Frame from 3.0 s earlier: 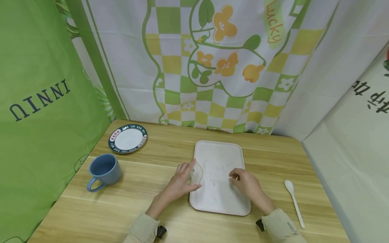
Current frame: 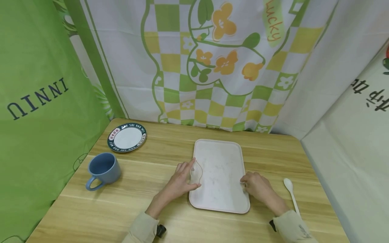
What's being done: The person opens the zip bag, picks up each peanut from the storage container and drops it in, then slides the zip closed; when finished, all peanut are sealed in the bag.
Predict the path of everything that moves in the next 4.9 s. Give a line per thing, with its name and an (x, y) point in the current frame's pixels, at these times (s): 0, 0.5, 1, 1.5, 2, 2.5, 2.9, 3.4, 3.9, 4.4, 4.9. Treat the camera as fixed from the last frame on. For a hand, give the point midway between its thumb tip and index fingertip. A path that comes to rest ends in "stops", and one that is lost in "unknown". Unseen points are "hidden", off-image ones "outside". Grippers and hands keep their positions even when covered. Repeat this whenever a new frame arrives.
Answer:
peanut in shell: (244, 188) (244, 188) (244, 186) (245, 184) (235, 179) (225, 174) (211, 169) (202, 171) (197, 173) hidden hidden
right hand: (245, 185) (244, 187) (243, 186) (244, 184) (245, 181) (227, 174) (213, 169) (204, 171) (201, 172) (206, 169) (199, 176)

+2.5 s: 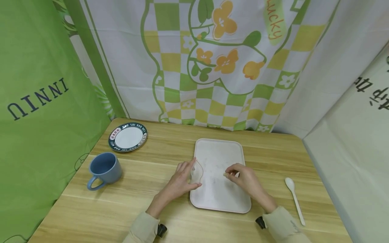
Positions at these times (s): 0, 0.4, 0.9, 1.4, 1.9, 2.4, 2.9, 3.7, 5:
clear zip bag: (194, 173) (194, 173) (194, 173) (193, 174) (194, 173) (191, 172) (188, 172) (179, 179) (181, 183)
peanut in shell: (226, 174) (212, 169) (203, 171) (197, 173) hidden hidden hidden hidden hidden
left hand: (201, 170) (201, 170) (201, 170) (201, 171) (200, 170) (198, 169) (195, 167) (179, 167) (187, 173)
right hand: (228, 173) (214, 168) (205, 171) (202, 172) (206, 169) (200, 176) (198, 176) (199, 173) (191, 175)

